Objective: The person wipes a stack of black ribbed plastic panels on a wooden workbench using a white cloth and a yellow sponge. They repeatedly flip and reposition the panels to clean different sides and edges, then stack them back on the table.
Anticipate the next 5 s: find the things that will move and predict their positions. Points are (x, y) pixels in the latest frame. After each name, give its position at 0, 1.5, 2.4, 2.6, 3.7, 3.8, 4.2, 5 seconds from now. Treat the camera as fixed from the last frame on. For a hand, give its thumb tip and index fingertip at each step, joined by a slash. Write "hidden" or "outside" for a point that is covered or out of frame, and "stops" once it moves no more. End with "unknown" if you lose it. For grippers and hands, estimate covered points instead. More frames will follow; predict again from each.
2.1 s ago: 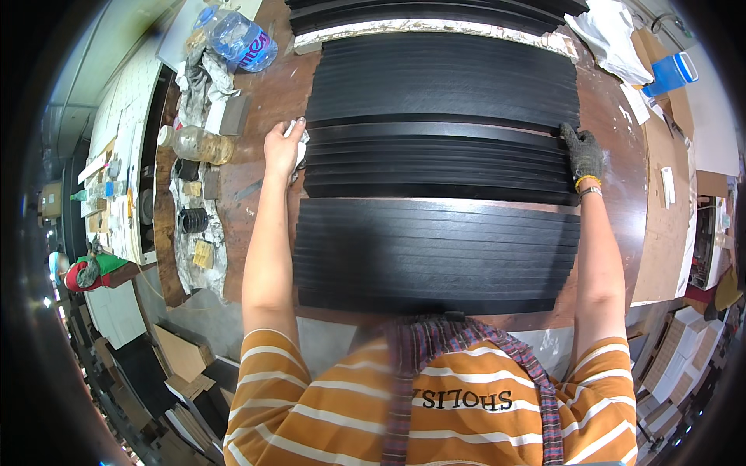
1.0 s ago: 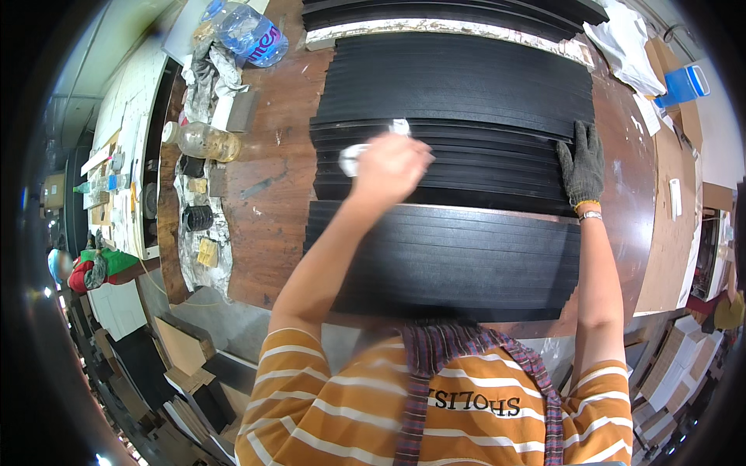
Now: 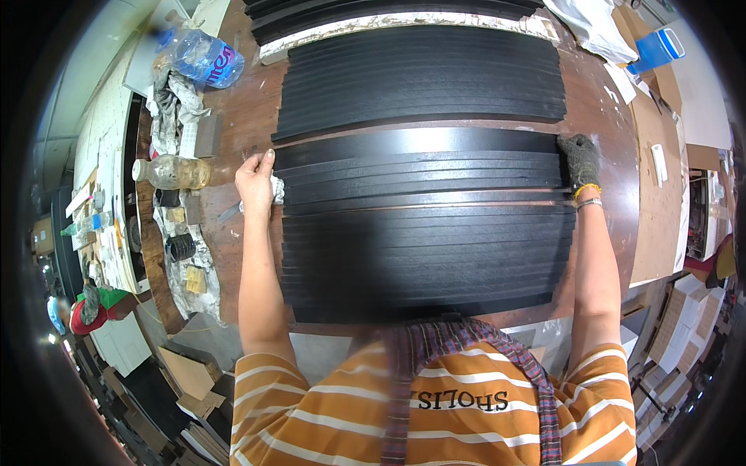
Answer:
white cloth: (276, 189) (268, 176) (276, 203) (274, 206) (228, 189) stops
stack of black ribbed panels: (420, 175) (418, 169) (423, 174) (425, 172) (427, 163) (429, 158) (437, 141) (435, 149)
left hand: (271, 153)/(271, 157) (251, 145)/(250, 151) (280, 166)/(275, 162) (269, 171)/(265, 169) (272, 100)/(252, 95) (291, 85)/(267, 72) (335, 56)/(320, 40) (311, 63)/(295, 44)
right hand: (557, 140)/(566, 145) (531, 140)/(553, 111) (559, 140)/(567, 139) (563, 143)/(568, 140) (561, 100)/(571, 87) (549, 80)/(562, 69) (526, 51)/(537, 40) (558, 59)/(571, 56)

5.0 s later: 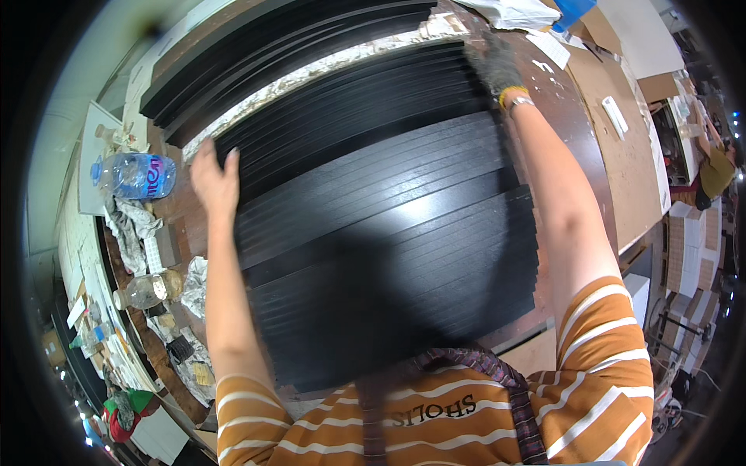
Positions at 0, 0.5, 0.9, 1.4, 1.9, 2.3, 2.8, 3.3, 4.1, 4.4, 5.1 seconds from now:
stack of black ribbed panels: (373, 198) (375, 199) (377, 205) (376, 200) (376, 202) (364, 207) (368, 201) (372, 217) (380, 243) stops
left hand: (231, 151)/(210, 137) (237, 268)/(244, 276) (236, 276)/(236, 270) (237, 276)/(236, 275) (221, 250)/(209, 239) (247, 224)/(230, 207) (247, 209)/(217, 190) (290, 236)/(256, 205) (269, 301)/(239, 274) (240, 328)/(242, 306) (290, 370)/(281, 367)
right hand: (473, 52)/(487, 42) (502, 175)/(514, 170) (508, 171)/(519, 171) (508, 169)/(516, 164) (515, 137)/(523, 118) (483, 120)/(493, 101) (481, 106)/(494, 80) (472, 162)/(482, 124) (543, 178)/(544, 152) (529, 223)/(533, 197) (521, 297)/(531, 281)

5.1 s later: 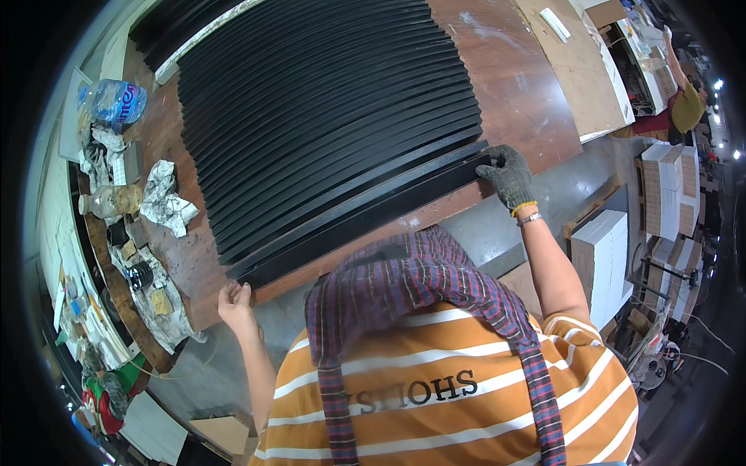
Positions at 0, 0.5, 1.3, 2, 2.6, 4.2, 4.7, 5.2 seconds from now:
white cloth: (164, 198) (164, 198) (164, 198) (172, 187) (165, 221) (287, 153) (251, 196) (224, 229)
left hand: (245, 282)/(236, 281) (240, 279)/(240, 282) (248, 266)/(216, 250) (190, 190)/(173, 180) (229, 244)/(219, 234) (286, 180)/(301, 151) (246, 221)/(258, 206) (220, 249)/(226, 232)
right hand: (479, 170)/(487, 156) (481, 162)/(487, 154) (471, 152)/(482, 113) (452, 106)/(470, 63) (478, 125)/(483, 95) (386, 203)/(362, 131) (387, 200)/(360, 128) (383, 194)/(355, 124)

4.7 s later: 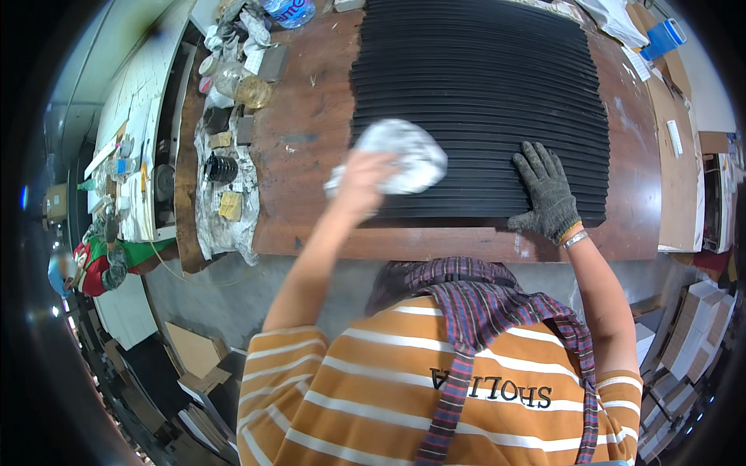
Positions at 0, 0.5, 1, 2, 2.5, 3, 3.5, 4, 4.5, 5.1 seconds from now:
white cloth: (399, 157) (354, 172) (363, 194) (308, 236) (413, 203) (604, 201) (610, 209) (601, 206) (619, 163) (635, 161)
left hand: (376, 177)/(396, 169) (335, 188)/(350, 175) (359, 214)/(362, 194) (328, 233)/(322, 224) (420, 213)/(416, 198) (453, 188)/(457, 159) stops
right hand: (509, 224)/(518, 154) (508, 218)/(516, 148) (525, 223)/(528, 157) unknown

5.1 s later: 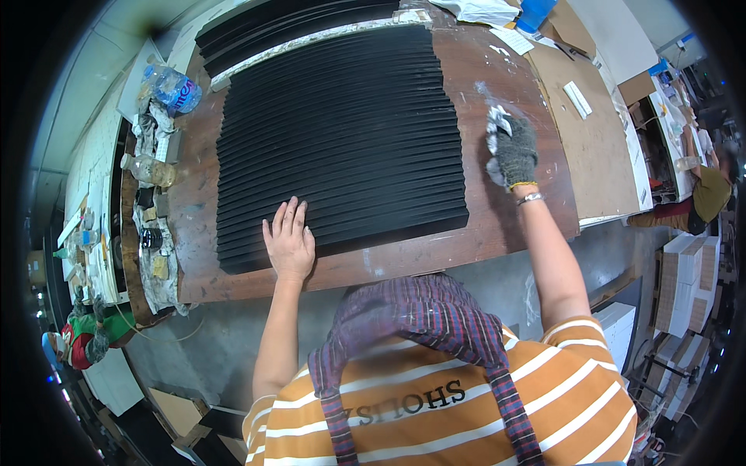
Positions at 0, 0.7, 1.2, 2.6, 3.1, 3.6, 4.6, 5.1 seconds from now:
white cloth: (498, 137) (349, 99) (347, 126) (383, 81) (410, 73) (347, 97) (207, 172) (212, 153)
left hand: (306, 229)/(302, 201) (337, 89)/(335, 81) (341, 157)/(341, 126) (385, 85)/(378, 70) (388, 80)/(407, 70) (338, 119)/(334, 119) (203, 174)/(206, 171) (217, 159)/(218, 154)
right hand: (489, 127)/(492, 119) (441, 110)/(456, 97) (429, 128)/(445, 99) (433, 119)/(444, 98) (436, 121)/(445, 101) (444, 120)/(450, 100) (456, 117)/(463, 99) (453, 72)/(454, 69)

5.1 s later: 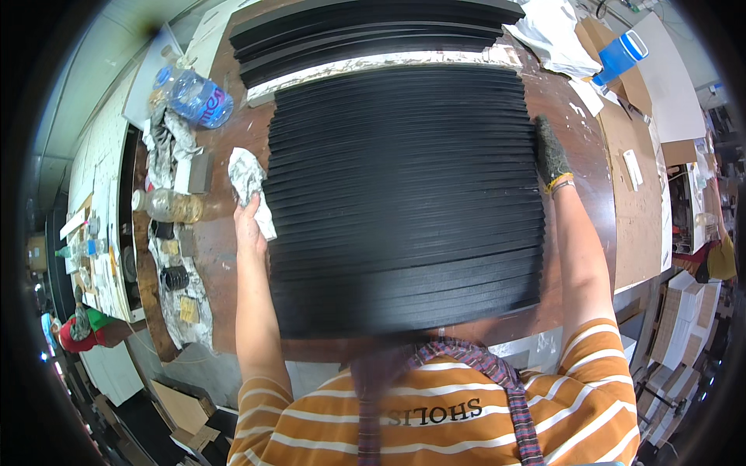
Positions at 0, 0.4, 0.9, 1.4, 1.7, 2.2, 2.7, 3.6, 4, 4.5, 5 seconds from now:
white cloth: (248, 184) (248, 175) (442, 87) (385, 74) (236, 137) (251, 212) stops
yellow sponge: (188, 310) (188, 310) (188, 310) (188, 310) (188, 310) (188, 310) (193, 305) (369, 103) (291, 104) (276, 105) (302, 107)
left hand: (256, 193)/(255, 184) (251, 185)/(247, 177) (425, 116)/(428, 93) (392, 103)/(388, 81) (236, 137)/(234, 144) (270, 249)/(258, 228) (200, 312)/(186, 309) (356, 119)/(373, 105) (280, 115)/(292, 103) (269, 118)/(282, 105) (282, 118)/(300, 107)
right hand: (535, 132)/(531, 123) (522, 124)/(527, 105) (481, 100)/(489, 74) (480, 97)/(489, 72) (479, 98)/(487, 71) (490, 92)/(494, 69) (499, 143)/(498, 113) (497, 156)/(503, 126) (496, 156)/(503, 126) unknown

